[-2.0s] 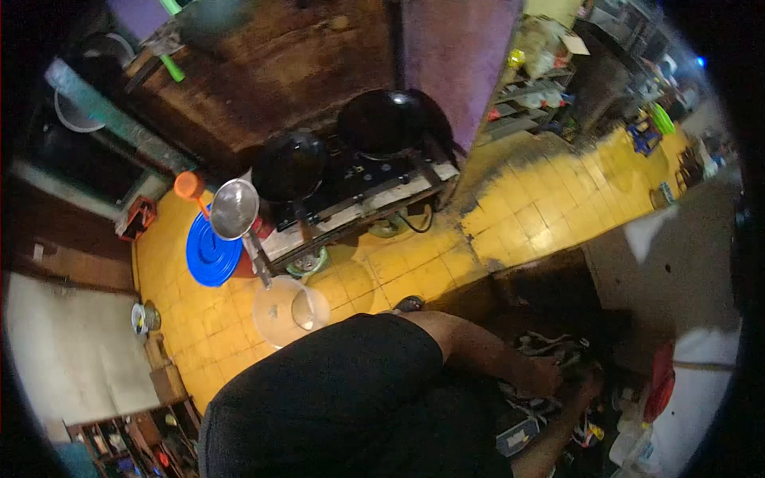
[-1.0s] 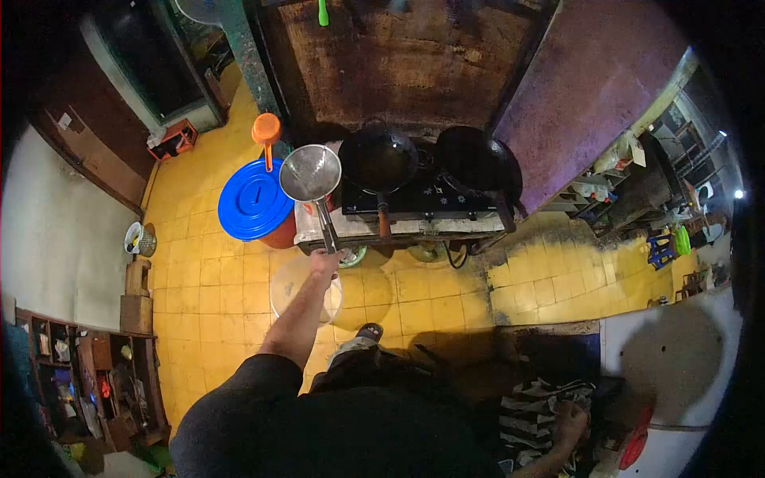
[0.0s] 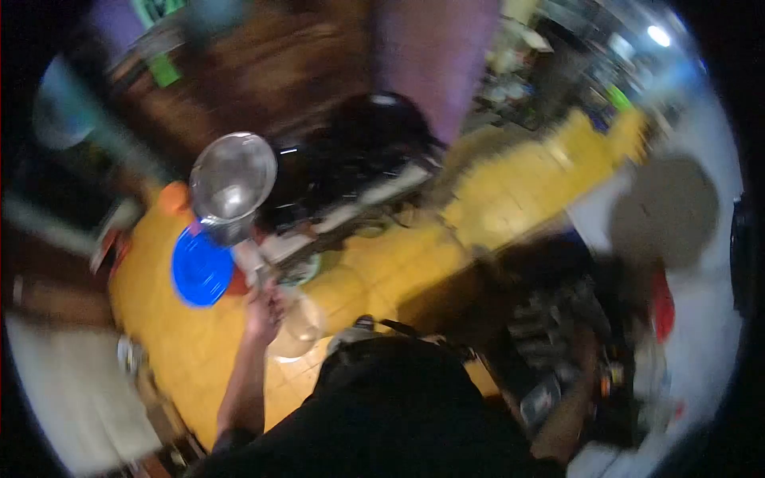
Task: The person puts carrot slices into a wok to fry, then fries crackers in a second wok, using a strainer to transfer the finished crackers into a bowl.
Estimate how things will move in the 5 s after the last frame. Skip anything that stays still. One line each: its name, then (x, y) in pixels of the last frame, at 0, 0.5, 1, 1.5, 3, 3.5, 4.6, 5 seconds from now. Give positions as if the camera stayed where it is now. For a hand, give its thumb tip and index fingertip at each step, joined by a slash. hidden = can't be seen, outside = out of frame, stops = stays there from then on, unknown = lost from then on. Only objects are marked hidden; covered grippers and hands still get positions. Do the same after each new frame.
wire mesh strainer: (234, 179) (542, 243) (555, 259) (558, 269) (560, 291) (563, 292) stops
black-and-white striped plastic bag: (552, 327) (562, 329) (559, 330) (563, 332) (592, 341) (581, 339) (568, 341) (568, 342)
pile of carrot slices: hidden hidden hidden hidden (543, 290) (568, 297) stops
left hand: (270, 285)/(275, 285) (464, 367)/(464, 365) (482, 364)/(482, 366) (471, 357)/(470, 357) (471, 371)/(471, 365) (475, 374)/(474, 369) stops
right hand: (568, 331)/(571, 324) (563, 323)/(563, 315) (557, 312)/(553, 308) (574, 312)/(568, 310) (554, 276)/(559, 280) (594, 315)/(594, 321) (569, 306)/(563, 308) (582, 323)/(578, 326)

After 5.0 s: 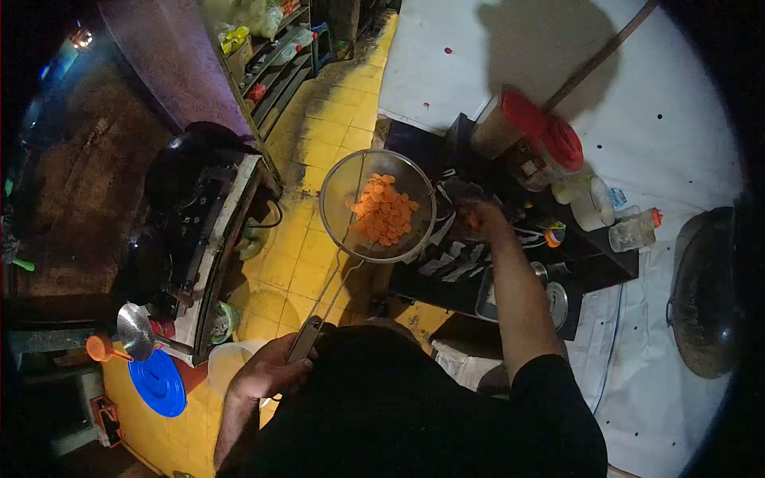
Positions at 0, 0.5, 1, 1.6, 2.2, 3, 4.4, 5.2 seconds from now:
wire mesh strainer: (377, 208) (381, 212) (385, 215) (386, 206) (372, 206) (371, 209) (350, 213) (145, 289)
black-and-white striped plastic bag: (464, 234) (460, 237) (460, 237) (469, 231) (456, 229) (460, 230) (463, 216) (463, 216)
pile of carrot slices: (381, 212) (385, 216) (379, 218) (385, 205) (371, 204) (371, 209) (335, 219) (115, 317)
handful of carrot slices: (471, 220) (470, 215) (386, 200) hidden hidden hidden hidden hidden
left hand: (311, 365)/(314, 355) (308, 363)/(309, 354) (310, 368)/(312, 359) (314, 366)/(318, 355) (328, 374)/(328, 364) (314, 377)/(317, 366) (321, 383)/(320, 374) (215, 386)/(217, 381)
right hand: (467, 206)/(465, 211) (472, 195)/(469, 191) (390, 195)/(390, 181) (474, 203)/(474, 200) (436, 212)/(438, 190) (447, 196)/(445, 199) (343, 207)/(343, 183) (214, 322)/(223, 336)

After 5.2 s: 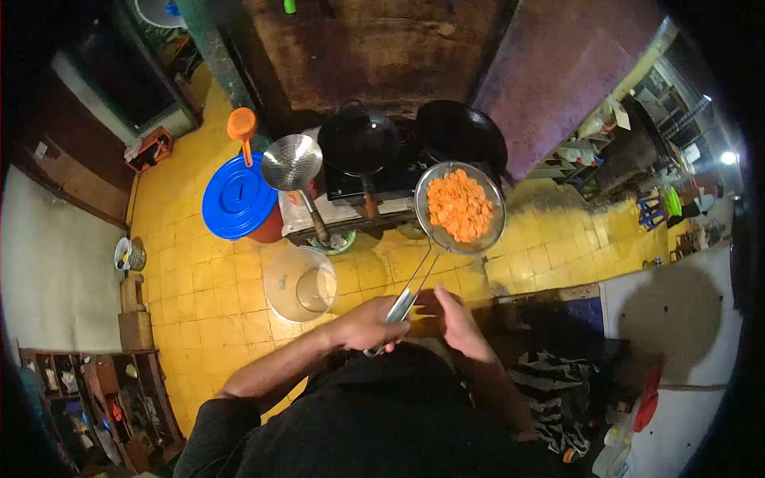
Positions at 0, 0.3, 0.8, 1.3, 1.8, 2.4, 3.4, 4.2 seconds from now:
wire mesh strainer: (459, 210) (410, 158) (384, 127) (371, 113) (371, 120) (358, 128) (360, 125) (367, 121)
pile of carrot slices: (460, 206) (402, 149) (373, 116) (358, 123) (350, 131) (350, 131) (353, 138) (359, 145)
left hand: (408, 329)/(408, 325) (404, 259)/(401, 253) (264, 197)/(265, 194) (145, 326)/(110, 334) (149, 338)/(97, 326) (155, 381)/(88, 354) (327, 44)/outside (329, 352)/(335, 354)
right hand: (444, 286)/(431, 298) (396, 221)/(392, 230) (397, 168)/(398, 174) (411, 155)/(413, 153) (401, 165)/(403, 165) (399, 166)/(402, 171) (405, 159)/(409, 160) (386, 161)/(388, 167)

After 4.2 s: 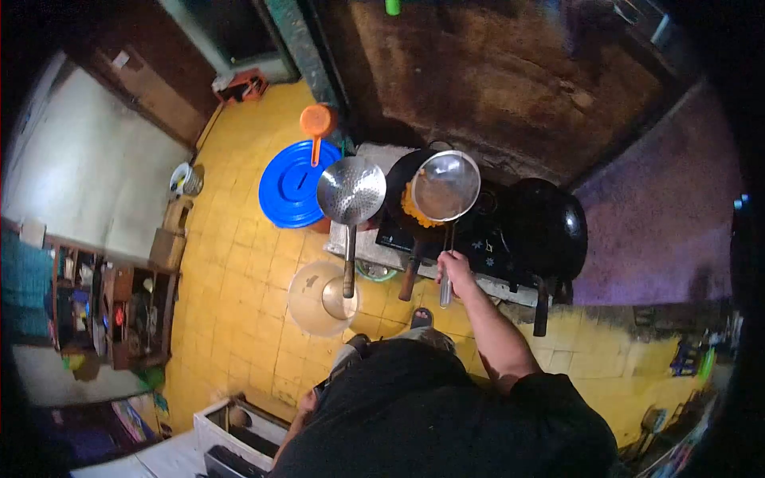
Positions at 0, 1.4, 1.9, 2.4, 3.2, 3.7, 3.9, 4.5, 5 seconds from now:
left hand: (310, 385)/(316, 386) (358, 405)/(354, 403) (331, 416)/(328, 414) outside outside outside (379, 402)/(382, 400) (323, 383)/(325, 388) (370, 352)/(374, 358)
right hand: (442, 252)/(440, 259) outside outside outside outside outside outside outside outside

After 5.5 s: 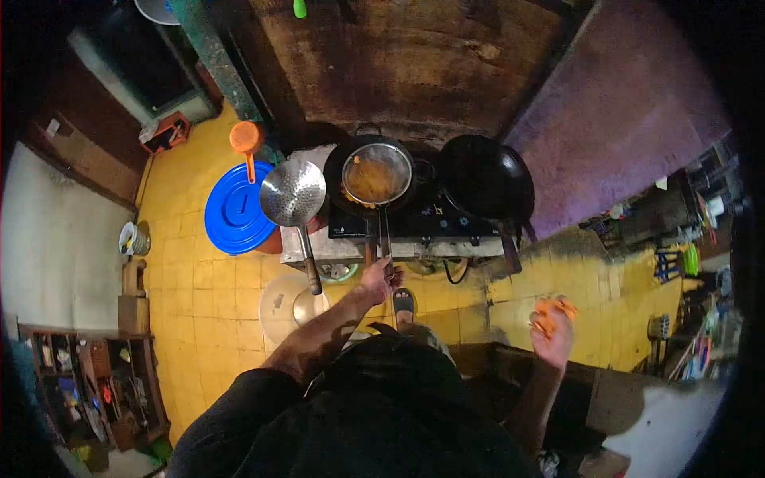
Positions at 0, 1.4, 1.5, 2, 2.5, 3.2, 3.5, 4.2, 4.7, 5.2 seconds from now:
wire mesh strainer: (377, 177) (374, 174) (377, 173) (398, 163) (389, 161) (381, 166) (395, 159) (383, 159) (377, 156) (392, 146)
pile of carrot slices: (372, 183) (372, 183) (372, 183) (372, 183) (372, 183) (359, 187) (362, 185) (356, 185) (356, 186) (365, 179)
handful of carrot slices: (551, 315) (366, 160) (369, 159) (379, 159) (370, 169) hidden hidden hidden hidden hidden
left hand: (387, 257)/(393, 262) (378, 258)/(381, 264) (379, 256)/(383, 262) (395, 233)/(408, 239) (328, 317)/(341, 325) (331, 401)/(333, 398) (316, 387)/(321, 395) stops
right hand: (553, 315)/(557, 304) (368, 149)/(371, 153) (370, 146)/(375, 152) (398, 221)/(399, 229) (433, 232)/(436, 226) (416, 232)/(417, 236) (415, 229)/(416, 233) (421, 234)/(425, 234) (416, 230)/(421, 232) (428, 216)/(432, 219)

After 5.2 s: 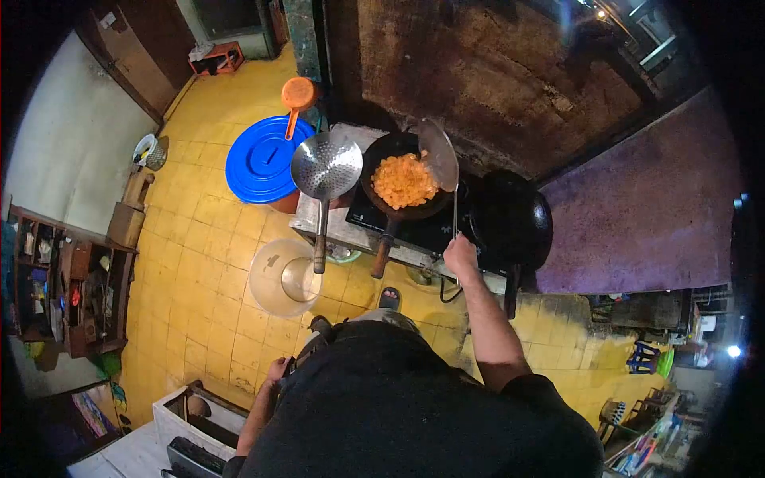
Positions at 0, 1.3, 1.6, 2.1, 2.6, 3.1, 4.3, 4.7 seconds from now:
wire mesh strainer: (439, 157) (414, 175) (440, 165) (430, 175) (433, 182) (424, 183) (431, 184) (445, 181)
pile of carrot slices: (404, 180) (397, 184) (398, 182) (393, 183) (391, 180) (386, 181) (392, 178) (403, 177)
left hand: (290, 356)/(290, 363) (291, 351)/(291, 357) (292, 358)/(293, 364) (291, 356)/(291, 363) (290, 351)/(291, 358) (289, 357)/(290, 364) (296, 343)/(297, 352) (316, 332)/(312, 340)
right hand: (451, 241)/(454, 244) (436, 258)/(439, 261) (444, 249)/(447, 252) (433, 253)/(433, 256) (432, 252)/(432, 253) (427, 247)/(425, 249) (424, 251)/(422, 251) (452, 257)/(449, 259)

